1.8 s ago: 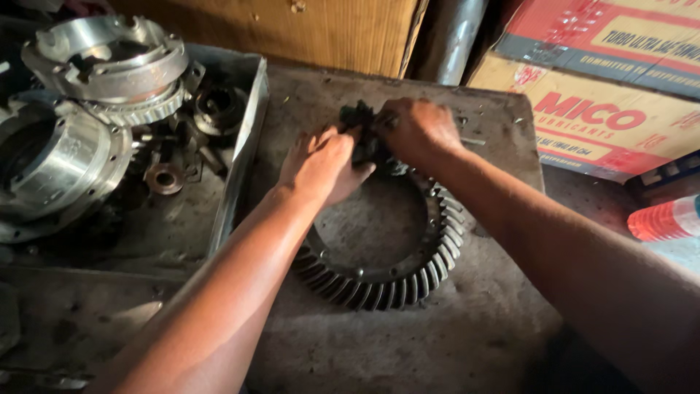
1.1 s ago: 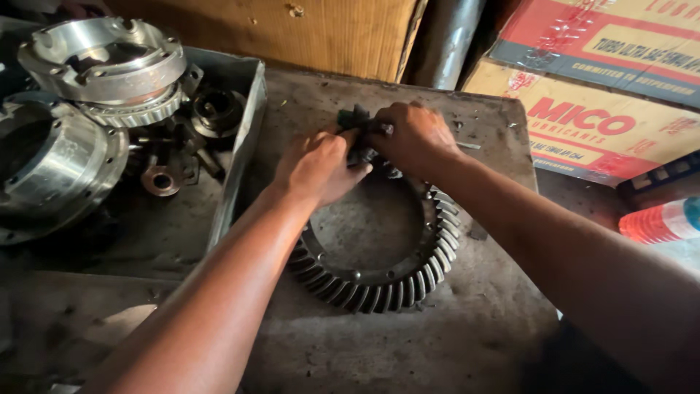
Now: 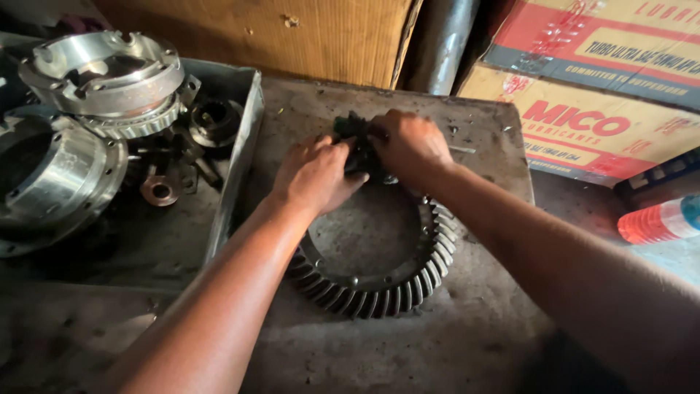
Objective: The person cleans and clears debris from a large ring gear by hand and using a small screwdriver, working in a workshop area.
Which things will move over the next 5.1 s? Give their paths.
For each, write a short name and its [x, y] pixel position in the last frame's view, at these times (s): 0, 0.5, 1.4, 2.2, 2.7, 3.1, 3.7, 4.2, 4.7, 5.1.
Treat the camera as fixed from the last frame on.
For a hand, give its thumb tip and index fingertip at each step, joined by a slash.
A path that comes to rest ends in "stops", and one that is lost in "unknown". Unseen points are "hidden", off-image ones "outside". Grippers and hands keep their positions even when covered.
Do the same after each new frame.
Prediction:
dark gray cleaning rag: [363, 146] [388, 151] [380, 159] [362, 60] [368, 159] [373, 160] [376, 165] [381, 160] [377, 164] [384, 163]
left hand: [363, 177]/[349, 144] [369, 180]/[359, 145] [362, 175]/[345, 132] [378, 33]/[372, 31] [367, 180]/[358, 139] [369, 179]/[349, 136] [369, 173]/[347, 138] [365, 183]/[347, 141] [370, 181]/[350, 141] [371, 187]/[359, 143]
right hand: [372, 138]/[375, 130] [402, 133]/[404, 127] [397, 162]/[393, 147] [386, 76]/[380, 60] [380, 172]/[381, 147] [389, 151]/[383, 140] [393, 147]/[394, 141] [383, 144]/[395, 135] [377, 144]/[383, 137] [391, 137]/[397, 134]

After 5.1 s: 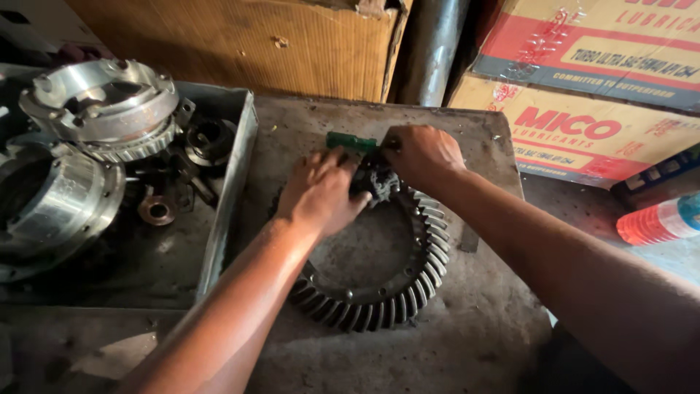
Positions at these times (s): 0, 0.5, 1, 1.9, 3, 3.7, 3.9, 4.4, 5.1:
right hand: [383, 151]/[389, 148] [373, 158]/[377, 151] [382, 166]/[381, 152] [395, 167]/[399, 161] [382, 162]/[394, 154] [387, 161]/[390, 151] [388, 177]/[395, 162] [390, 162]/[392, 145] [385, 169]/[394, 157]

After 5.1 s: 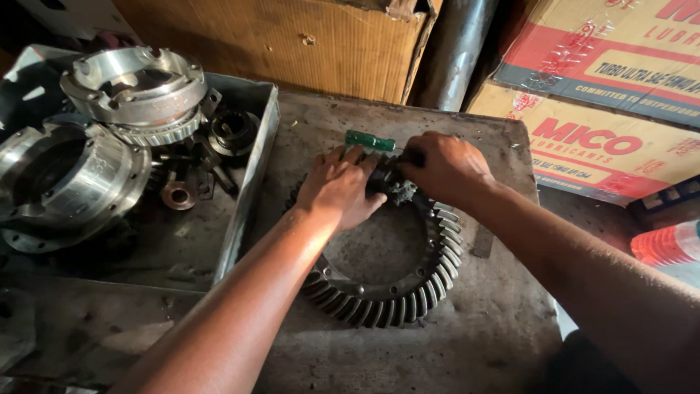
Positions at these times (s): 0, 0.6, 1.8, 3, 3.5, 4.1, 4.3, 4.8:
left hand: [385, 197]/[377, 146] [379, 203]/[369, 159] [386, 199]/[369, 162] [384, 197]/[375, 154] stops
right hand: [403, 170]/[412, 159] [407, 161]/[421, 156] [409, 163]/[426, 156] [406, 166]/[423, 157] [406, 172]/[409, 158] [415, 162]/[421, 155] [406, 173]/[404, 164] [412, 171]/[404, 157]

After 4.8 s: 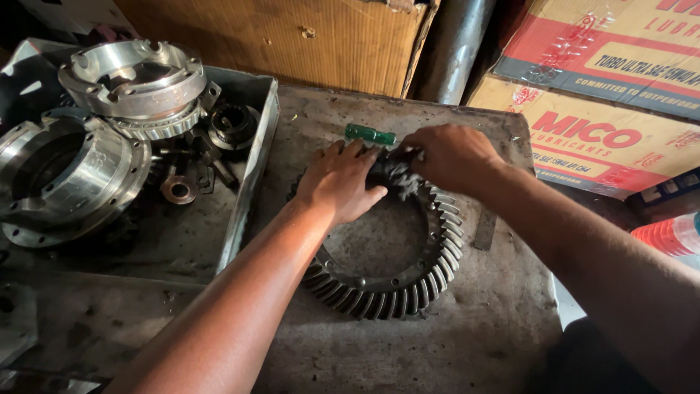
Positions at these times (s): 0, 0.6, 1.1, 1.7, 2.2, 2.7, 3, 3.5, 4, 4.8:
dark gray cleaning rag: [397, 172] [414, 163] [402, 168] [390, 171] [389, 173] [393, 170] [395, 170] [391, 174] stops
right hand: [411, 164]/[403, 150] [428, 158]/[424, 148] [408, 160]/[421, 149] [403, 161]/[406, 151] [399, 168]/[399, 150] [409, 152]/[422, 134] [405, 159]/[411, 151] [403, 154]/[412, 148] [405, 155]/[416, 150] [405, 170]/[410, 154]

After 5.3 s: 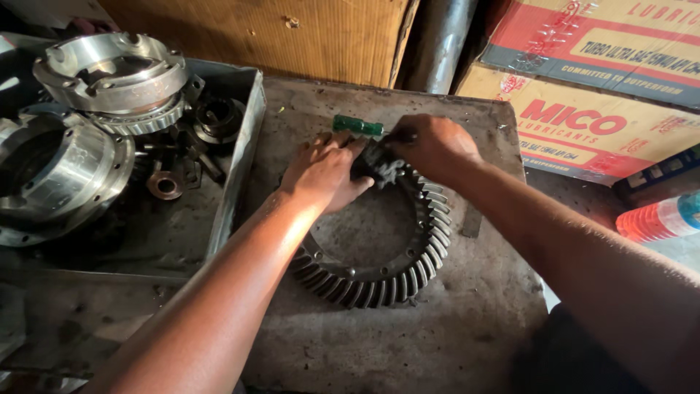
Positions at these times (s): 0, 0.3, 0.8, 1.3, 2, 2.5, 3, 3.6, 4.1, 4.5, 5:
dark gray cleaning rag: [381, 160] [381, 161] [379, 160] [384, 157] [418, 171] [397, 170] [413, 170] [409, 172] [410, 170] [383, 84] [324, 136]
left hand: [373, 184]/[365, 136] [370, 183]/[361, 137] [368, 184]/[359, 136] [368, 183]/[359, 137] [369, 183]/[358, 137] [368, 183]/[358, 137] [370, 183]/[360, 134] [369, 183]/[359, 135] [368, 181]/[359, 136] [376, 93]/[378, 111] [330, 133]/[313, 103]
right hand: [390, 147]/[399, 137] [394, 152]/[400, 139] [392, 146]/[404, 140] [398, 144]/[409, 137] [422, 169]/[423, 155] [415, 165]/[413, 150] [418, 163]/[417, 150] [414, 164]/[417, 154] [405, 154]/[407, 146] [399, 92]/[391, 73] [386, 137]/[387, 91]

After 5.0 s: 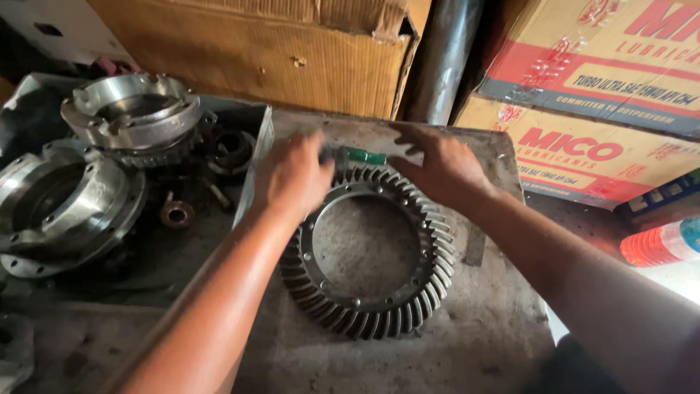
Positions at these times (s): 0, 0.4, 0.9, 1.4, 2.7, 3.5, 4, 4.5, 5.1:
dark gray cleaning rag: [330, 161] [337, 178] [340, 179] hidden [323, 191] [322, 188] [320, 190] [323, 193] hidden
large steel ring gear: [366, 251] [368, 243] [367, 240] [370, 240] [365, 242] [368, 240] [368, 242] [366, 243] [370, 237]
left hand: [336, 159]/[320, 131] [329, 179]/[327, 172] [326, 175]/[327, 173] [358, 174]/[327, 162] [331, 195]/[324, 168] [320, 193]/[315, 175] [326, 192]/[306, 178] [321, 198]/[304, 181] [315, 188]/[314, 171]
right hand: [389, 163]/[390, 120] [390, 181]/[391, 153] [387, 183]/[393, 163] stops

